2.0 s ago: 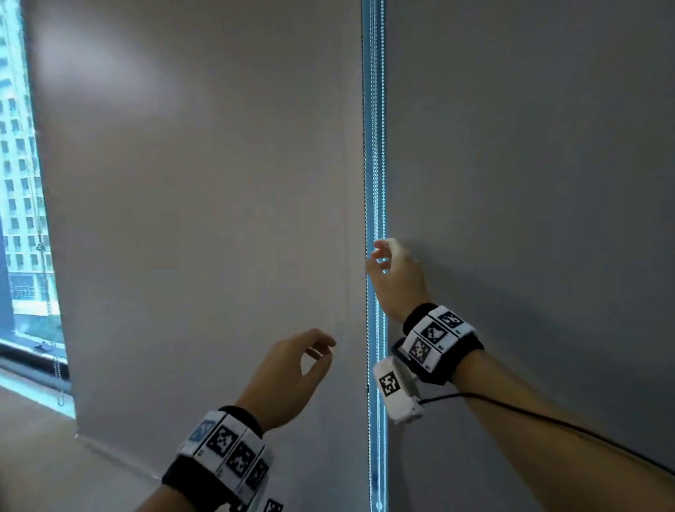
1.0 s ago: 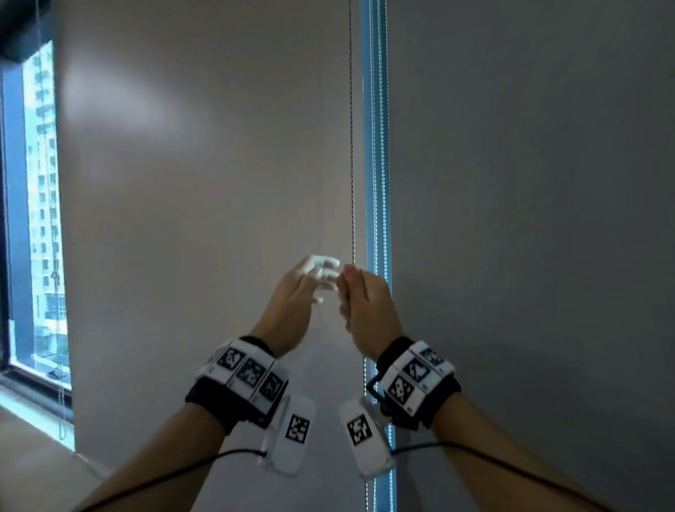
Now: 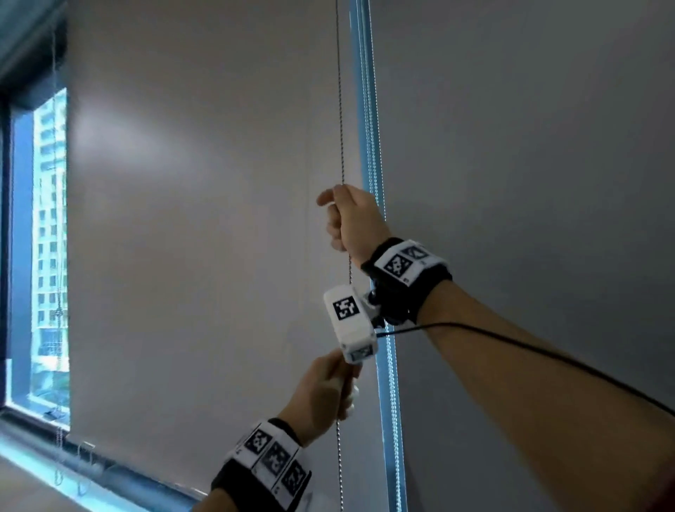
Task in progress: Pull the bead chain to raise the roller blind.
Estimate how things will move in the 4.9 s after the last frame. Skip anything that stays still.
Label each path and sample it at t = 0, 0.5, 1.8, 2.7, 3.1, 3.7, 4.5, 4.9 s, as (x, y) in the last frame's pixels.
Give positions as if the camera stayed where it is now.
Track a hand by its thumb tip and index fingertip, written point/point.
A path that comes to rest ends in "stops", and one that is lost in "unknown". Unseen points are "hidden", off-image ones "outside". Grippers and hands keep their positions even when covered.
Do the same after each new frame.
metal bead chain: (349, 264) (336, 251) (342, 202) (316, 102) (341, 107) (308, 93) (343, 24) (314, 38)
gray roller blind: (221, 232) (218, 186) (199, 57) outside outside outside outside outside
left hand: (352, 361)/(355, 379) (338, 185)/(354, 198) (347, 208)/(351, 227) (327, 115)/(333, 129) (360, 237)/(360, 261) (313, 3)/(333, 28) (326, 118)/(349, 134) outside
right hand: (338, 188)/(321, 203) (327, 346)/(333, 378) (359, 214)/(331, 230) (341, 224)/(315, 230) (332, 76)/(317, 76) (296, 176)/(298, 212) (339, 3)/(326, 11) (310, 139)/(316, 172)

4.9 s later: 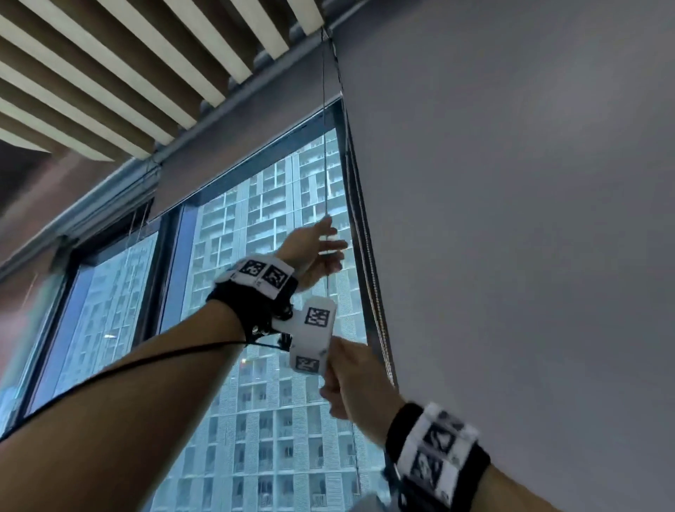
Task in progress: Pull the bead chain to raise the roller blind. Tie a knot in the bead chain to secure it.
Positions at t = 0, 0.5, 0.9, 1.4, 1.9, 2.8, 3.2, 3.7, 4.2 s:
metal bead chain: (327, 277) (354, 267) (338, 254) (313, 286) (305, 321) (324, 327) (326, 418) (362, 424) (335, 410)
left hand: (331, 223)/(343, 235) (368, 330)/(378, 329) (316, 255)/(339, 268) (316, 295)/(328, 296) (305, 335)/(321, 345) (334, 356)/(344, 352) (356, 485)/(326, 487) (385, 455)/(371, 476) (356, 442)/(375, 379)
right hand: (326, 337)/(331, 366) (346, 227)/(331, 242) (336, 242)/(321, 259) (381, 313)/(373, 325) (352, 331)/(360, 329) (318, 359)/(324, 372) (342, 493)/outside (387, 375)/(394, 393) (359, 436)/(364, 453)

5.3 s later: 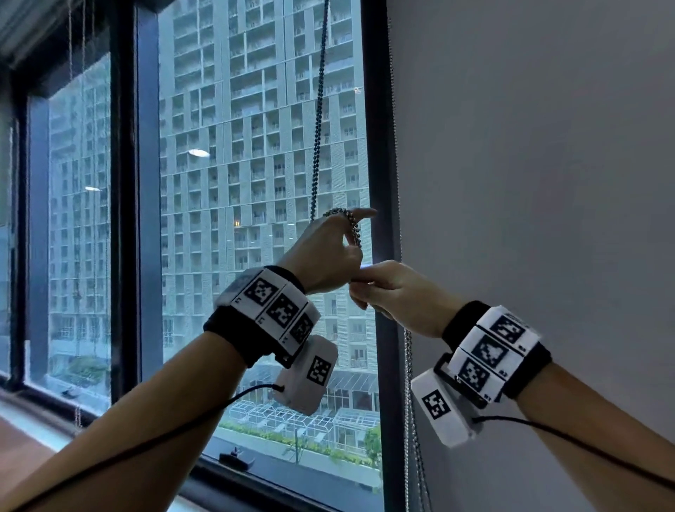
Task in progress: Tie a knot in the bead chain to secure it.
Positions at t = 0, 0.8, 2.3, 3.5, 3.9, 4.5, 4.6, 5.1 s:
metal bead chain: (346, 224) (354, 243) (383, 258) (347, 267) (360, 281) (360, 290) (359, 285) (356, 285)
left hand: (352, 247)/(378, 218) (340, 267)/(350, 265) (383, 264)/(398, 235) (342, 281)/(363, 234) (355, 288)/(382, 251) (359, 288)/(386, 261) (356, 285)/(381, 262) (360, 290)/(364, 291)
right hand: (351, 286)/(365, 309) (344, 261)/(346, 256) (401, 255)/(395, 261) (513, 222)/(523, 220) (403, 306)/(400, 309) (356, 306)/(344, 304) (356, 298)/(344, 303) (362, 290)/(352, 299)

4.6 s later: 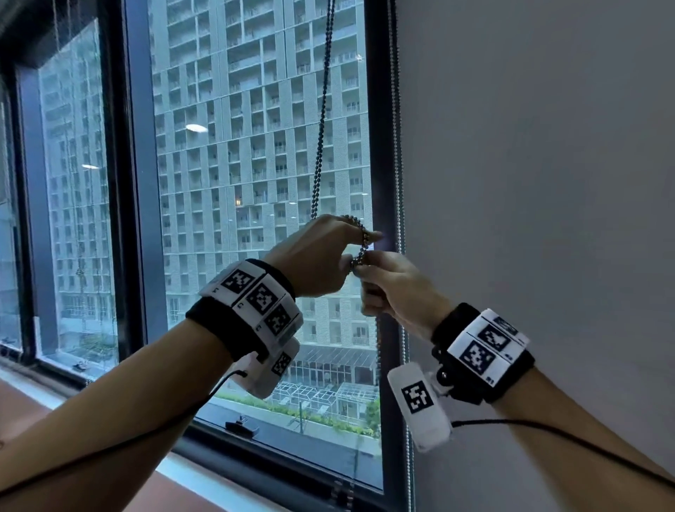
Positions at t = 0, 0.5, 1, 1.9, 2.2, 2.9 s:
metal bead chain: (359, 257) (355, 256) (343, 264) (346, 276) (341, 279) (354, 299)
left hand: (355, 256)/(381, 232) (358, 260)/(363, 261) (336, 256)/(338, 207) (348, 197)/(359, 212) (353, 197)/(364, 213) (330, 274)/(314, 247)
right hand: (355, 268)/(343, 275) (360, 260)/(351, 269) (355, 282)/(350, 298) (342, 329)/(355, 356) (335, 350)/(350, 374) (342, 241)/(349, 203)

